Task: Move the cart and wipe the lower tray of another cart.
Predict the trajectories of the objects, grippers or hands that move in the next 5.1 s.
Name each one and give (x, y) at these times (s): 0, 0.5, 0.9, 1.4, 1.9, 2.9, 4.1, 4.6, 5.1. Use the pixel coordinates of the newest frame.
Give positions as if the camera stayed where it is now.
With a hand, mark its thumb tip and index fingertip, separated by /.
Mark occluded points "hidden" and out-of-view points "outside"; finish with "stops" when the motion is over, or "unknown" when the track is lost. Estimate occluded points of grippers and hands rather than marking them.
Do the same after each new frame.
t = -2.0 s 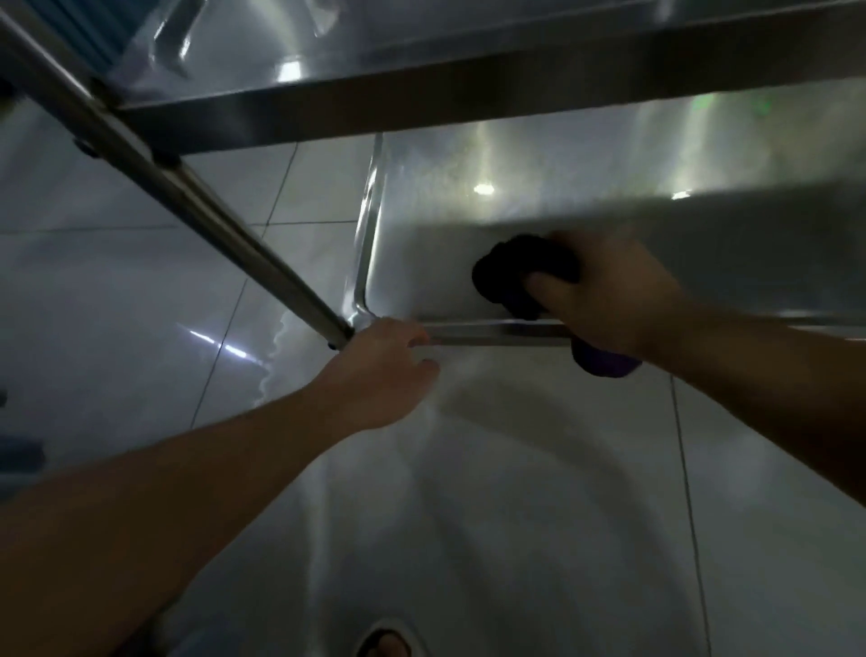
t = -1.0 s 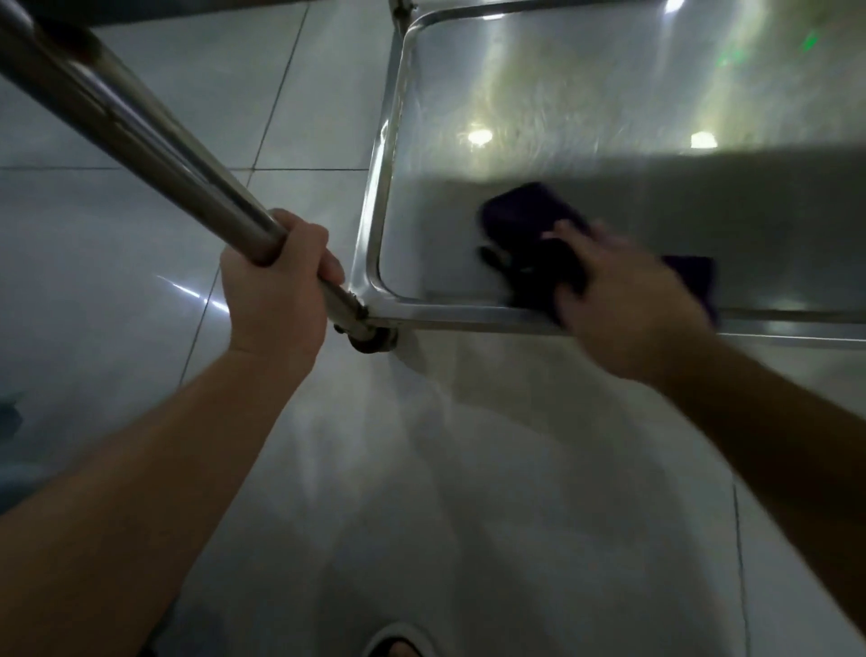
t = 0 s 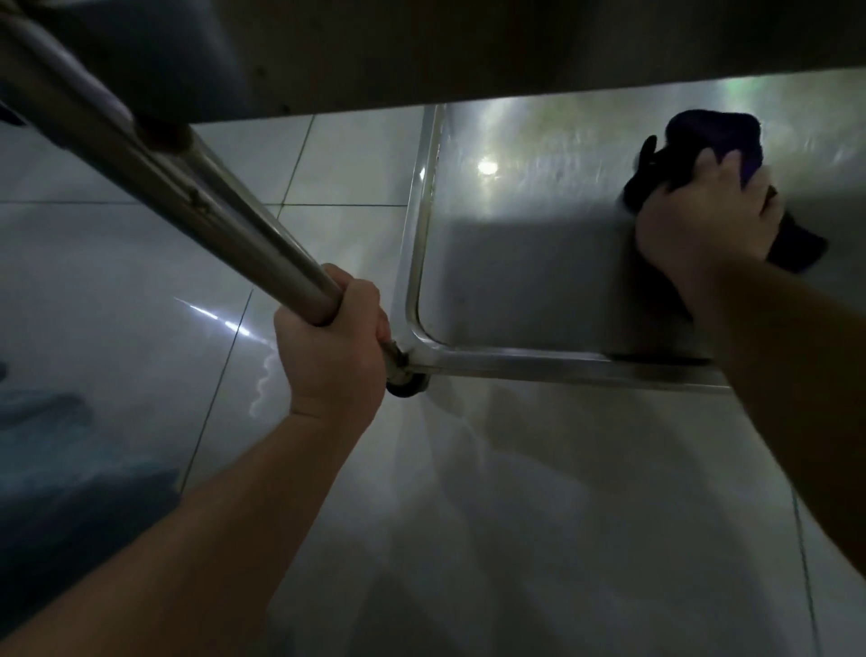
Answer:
dark purple cleaning cloth: (714, 183) (452, 184) (454, 299) (487, 214) (460, 304) (840, 305) outside outside outside
left hand: (370, 296)/(357, 311) (375, 299)/(359, 314) (373, 294)/(365, 308) (368, 305)/(357, 316) (373, 297)/(374, 303) (695, 293)/(666, 276) (802, 315)/(741, 258) (803, 321)/(742, 262) (808, 323)/(748, 264)
right hand: (672, 184)/(711, 155) (415, 190)/(421, 151) (411, 335)/(392, 287) (450, 220)/(456, 181) (421, 334)/(403, 290) (781, 330)/(768, 265) outside outside outside

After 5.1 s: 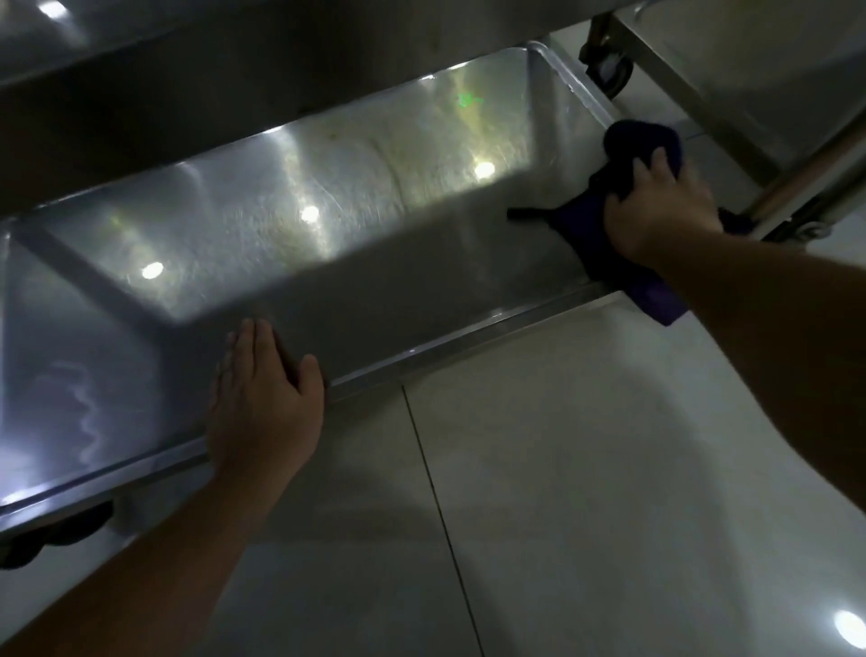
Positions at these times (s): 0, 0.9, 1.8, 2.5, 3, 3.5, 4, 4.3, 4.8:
dark purple cleaning cloth: (636, 217) (519, 206) (403, 262) (379, 262) (449, 244) (247, 322) (474, 279) (551, 262) (395, 341)
left hand: (300, 357)/(253, 325) (302, 356)/(255, 324) (300, 353)/(253, 317) (139, 430)/(112, 396) (139, 434)/(110, 392) (141, 431)/(108, 388) (148, 431)/(105, 390) (145, 430)/(103, 389) (144, 416)/(102, 385)
right hand: (613, 194)/(641, 158) (480, 200)/(535, 173) (356, 269)/(375, 217) (338, 261)/(386, 230) (419, 252)/(449, 208) (194, 336)/(241, 279) (429, 285)/(455, 229) (509, 264)/(577, 241) (413, 386)/(383, 337)

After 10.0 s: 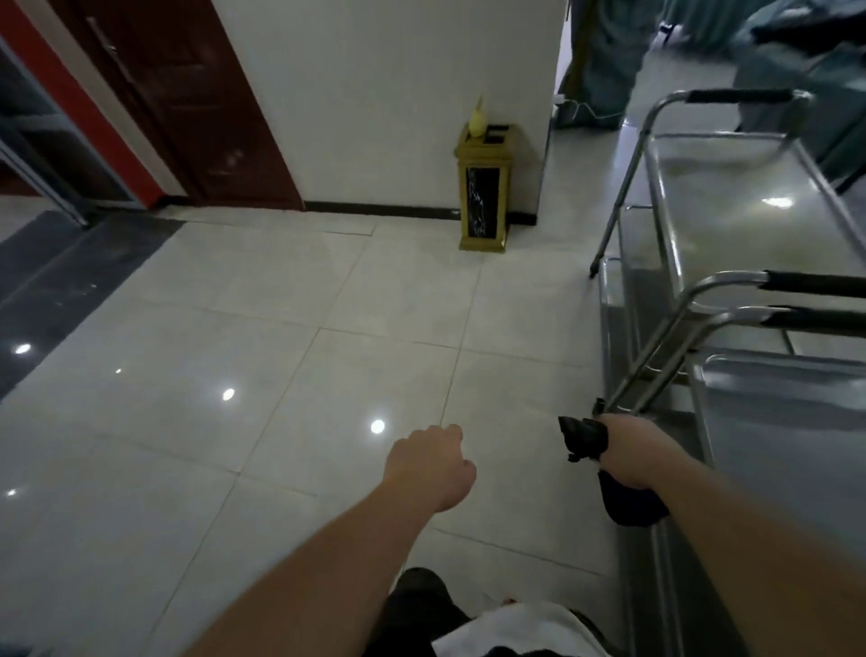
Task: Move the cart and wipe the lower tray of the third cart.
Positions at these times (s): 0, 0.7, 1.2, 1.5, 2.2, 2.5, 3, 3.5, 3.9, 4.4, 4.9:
dark purple cleaning cloth: (612, 465) (639, 407) (623, 443) (595, 454) (603, 485) (611, 502) (644, 503) (650, 478) (633, 459) (683, 469) (638, 464)
left hand: (466, 458)/(454, 438) (560, 320)/(563, 317) (595, 362)/(600, 360) (593, 381)/(600, 383) (599, 441)/(607, 441) (609, 460)/(618, 460) (621, 473)/(629, 472) (599, 449)/(599, 449) (622, 446)/(624, 440) stops
right hand: (602, 458)/(595, 453) (645, 405)/(638, 395) (628, 443)/(632, 437) (596, 457)/(601, 453) (603, 490)/(604, 481) (612, 501)/(613, 498) (639, 503)/(647, 498) (646, 482)/(657, 476) (620, 453)/(636, 451) (674, 458)/(692, 463) (627, 464)/(635, 459)

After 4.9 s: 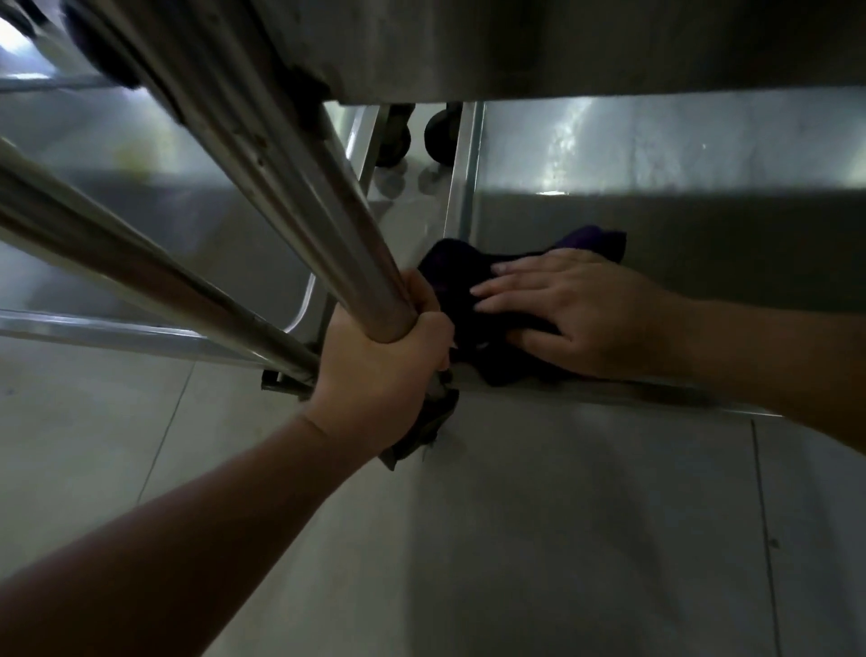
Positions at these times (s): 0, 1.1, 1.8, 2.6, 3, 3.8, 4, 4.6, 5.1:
dark purple cleaning cloth: (501, 301) (645, 340) (566, 238) (511, 251) (826, 171) (654, 346) (731, 352) outside outside
left hand: (442, 325)/(437, 336) (437, 315)/(430, 334) (433, 316)/(437, 336) (442, 321)/(437, 338) (445, 320)/(441, 339) (440, 317)/(425, 309) (497, 474)/(481, 472) (756, 315)/(723, 268) (749, 322)/(702, 262)
right hand: (507, 336)/(476, 309) (629, 370)/(601, 328) (534, 260)/(536, 223) (503, 277)/(474, 244) (787, 156)/(806, 148) (646, 393)/(602, 340) (723, 396)/(677, 339) outside (854, 260)/(852, 214)

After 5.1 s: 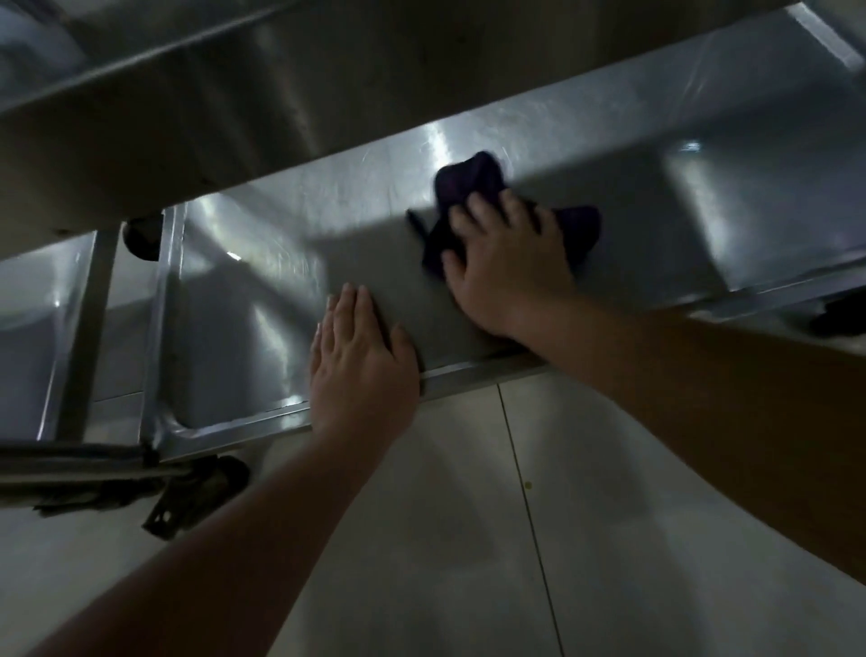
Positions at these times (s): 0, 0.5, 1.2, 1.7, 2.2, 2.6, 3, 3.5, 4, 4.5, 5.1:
dark purple cleaning cloth: (494, 224) (610, 145) (626, 283) (579, 296) outside (842, 219) (750, 118) outside (615, 207) outside (599, 299)
left hand: (389, 325)/(353, 286) (393, 328)/(355, 285) (396, 316)/(352, 288) (410, 320)/(360, 286) (588, 282)/(540, 228) (589, 292)/(536, 242) (593, 292)/(541, 239) (608, 303)/(547, 240) (603, 300)/(545, 244) (598, 296)/(543, 244) (531, 293)/(497, 248)
right hand: (447, 253)/(457, 212) (561, 135)/(582, 116) (617, 309)/(582, 275) (568, 334)/(540, 302) (823, 232)/(806, 199) (814, 230)/(791, 189) (704, 123)/(702, 101) (848, 134)/(845, 105) (589, 223)/(564, 199) (835, 225)/(851, 196) (557, 373)/(553, 293)

